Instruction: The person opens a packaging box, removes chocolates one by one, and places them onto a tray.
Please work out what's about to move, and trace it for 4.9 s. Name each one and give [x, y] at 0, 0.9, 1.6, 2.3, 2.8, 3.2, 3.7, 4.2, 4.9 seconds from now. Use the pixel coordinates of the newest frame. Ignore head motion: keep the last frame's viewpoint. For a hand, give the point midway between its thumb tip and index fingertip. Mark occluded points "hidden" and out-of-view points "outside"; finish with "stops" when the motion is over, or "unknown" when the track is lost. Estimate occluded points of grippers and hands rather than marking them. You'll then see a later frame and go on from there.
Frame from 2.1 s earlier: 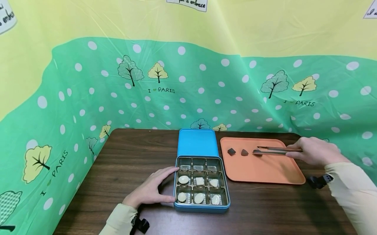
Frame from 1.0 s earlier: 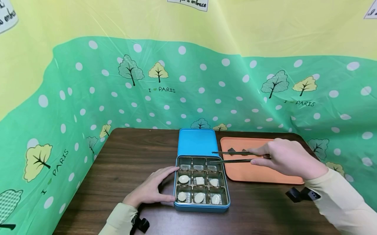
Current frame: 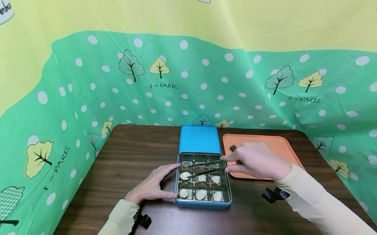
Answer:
metal tongs: [212, 168] [205, 170] [202, 169] [202, 170] [205, 169] [207, 168] [210, 168] [215, 163] [238, 157]
oval white chocolate: [186, 176] [186, 176] [186, 176] [186, 176] [187, 175] [188, 173] [190, 172] [192, 168] [213, 159]
right hand: [229, 167] [219, 169] [213, 170] [216, 173] [219, 173] [221, 168] [224, 168] [229, 165] [254, 161]

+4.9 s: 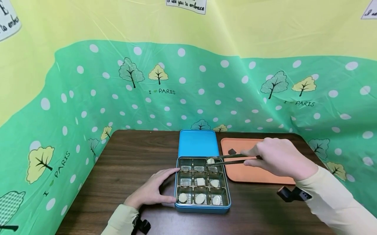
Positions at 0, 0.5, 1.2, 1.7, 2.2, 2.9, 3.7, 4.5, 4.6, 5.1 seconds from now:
metal tongs: [235, 159] [251, 156] [254, 158] [254, 158] [254, 156] [241, 160] [223, 172] [218, 175] [218, 175] [215, 176]
oval white chocolate: [211, 161] [227, 157] [234, 160] [232, 159] stops
right hand: [250, 163] [266, 160] [268, 163] [267, 164] [268, 161] [258, 164] [239, 172] [233, 175] [231, 175] [227, 176]

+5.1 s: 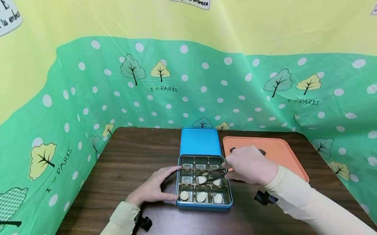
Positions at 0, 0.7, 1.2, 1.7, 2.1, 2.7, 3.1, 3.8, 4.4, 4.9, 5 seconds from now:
metal tongs: [217, 175] [217, 176] [217, 175] [218, 175] [220, 174] [225, 170] [234, 166] [257, 160] [268, 156] stops
square white chocolate: [202, 180] [202, 180] [202, 180] [201, 179] [202, 177] [205, 174] [211, 169] [233, 161] [245, 158] [248, 159] [248, 159]
right hand: [229, 175] [230, 178] [229, 178] [230, 176] [233, 173] [240, 173] [250, 169] [274, 163] [283, 162] stops

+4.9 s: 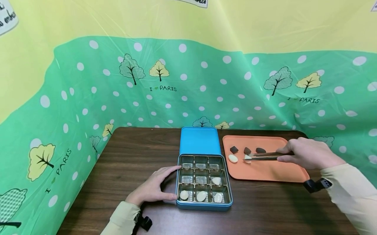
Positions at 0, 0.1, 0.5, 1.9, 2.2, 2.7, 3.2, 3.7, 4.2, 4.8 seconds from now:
metal tongs: [269, 157] [269, 157] [268, 156] [243, 172] [239, 174] [237, 175] stops
right hand: [283, 161] [282, 161] [282, 162] [261, 174] [257, 176] [253, 178] [250, 179] stops

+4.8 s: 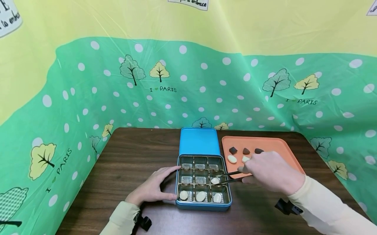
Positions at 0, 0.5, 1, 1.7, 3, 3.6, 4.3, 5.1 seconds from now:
metal tongs: [234, 176] [236, 176] [239, 175] [251, 165] [283, 160] [283, 160] [270, 158] [236, 172]
heart-shaped white chocolate: [215, 181] [216, 180] [218, 178] [227, 167] [260, 160] stops
right hand: [250, 181] [254, 182] [256, 181] [269, 170] [298, 165] [299, 164] [285, 161] [253, 175]

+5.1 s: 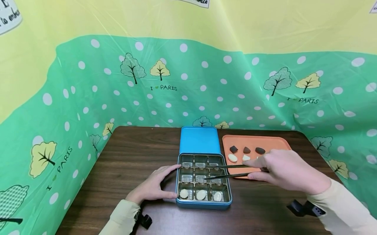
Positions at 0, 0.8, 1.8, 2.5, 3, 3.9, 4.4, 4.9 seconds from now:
metal tongs: [237, 171] [211, 182] [203, 184] [202, 183] [202, 183] [212, 180] [227, 172] [244, 163]
round white chocolate: [184, 193] [184, 193] [184, 193] [184, 192] [185, 192] [192, 187] [202, 177] [217, 165]
right hand: [253, 174] [227, 183] [215, 184] [214, 183] [217, 185] [228, 181] [241, 172] [268, 170]

